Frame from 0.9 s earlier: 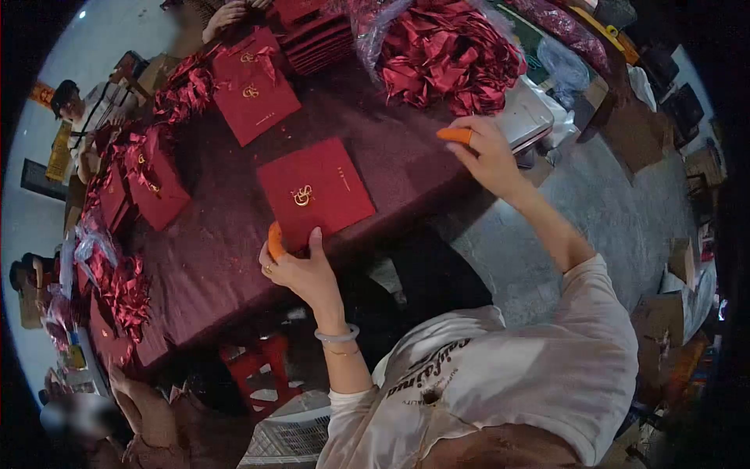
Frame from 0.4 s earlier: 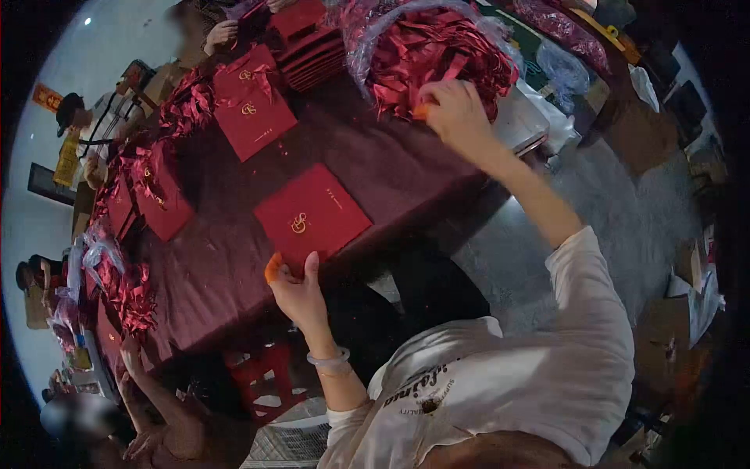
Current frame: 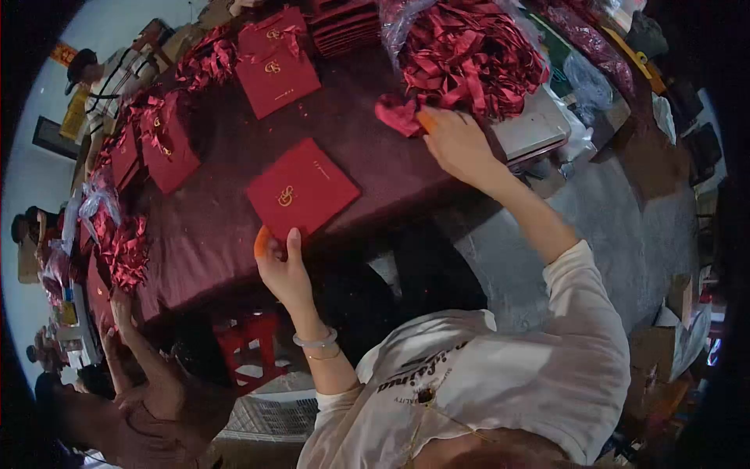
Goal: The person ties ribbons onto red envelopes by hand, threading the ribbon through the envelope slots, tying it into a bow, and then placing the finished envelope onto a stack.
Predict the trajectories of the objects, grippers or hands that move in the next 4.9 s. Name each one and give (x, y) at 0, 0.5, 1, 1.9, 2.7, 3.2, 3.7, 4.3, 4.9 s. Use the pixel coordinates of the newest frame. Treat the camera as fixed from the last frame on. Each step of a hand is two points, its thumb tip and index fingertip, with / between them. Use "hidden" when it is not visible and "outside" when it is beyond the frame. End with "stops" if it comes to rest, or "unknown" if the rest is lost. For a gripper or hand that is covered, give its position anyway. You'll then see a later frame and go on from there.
red envelope with gold emblem: (301, 191) (312, 187) (310, 188) (319, 183) (318, 183) (319, 185) (318, 185) (318, 189) (318, 193)
red satin ribbon: (400, 116) (399, 132) (409, 126) (389, 169) (387, 174) (385, 178) (390, 181) (381, 208) (317, 222)
left hand: (294, 229)/(272, 224) (302, 226)/(276, 221) (305, 227)/(279, 217) (311, 225)/(296, 213) (321, 229)/(300, 214) (320, 233)/(300, 218) (312, 229)/(298, 214) (295, 235)/(289, 216) (266, 243)/(248, 226)
right hand: (427, 139)/(420, 117) (370, 97)/(373, 89) (394, 68)/(375, 58) (324, 210)/(322, 204) (317, 215)/(317, 206) (323, 236)/(314, 227) (318, 210)/(314, 203) (325, 213)/(308, 199) (328, 226)/(308, 211)

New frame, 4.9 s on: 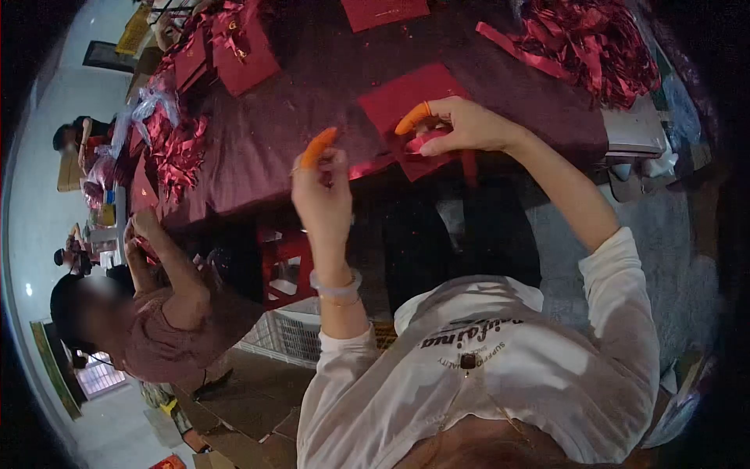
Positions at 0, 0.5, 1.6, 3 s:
red envelope with gold emblem: (420, 117) (432, 124) (436, 128) (443, 135)
red satin ribbon: (412, 148) (461, 153) (447, 163) (430, 152)
left hand: (349, 157)/(331, 136) (401, 136)/(377, 123) (395, 134)/(387, 125) (403, 138)/(391, 126)
right hand: (424, 156)/(404, 134) (527, 145)/(522, 122) (437, 108)/(433, 74) (406, 113)/(398, 101)

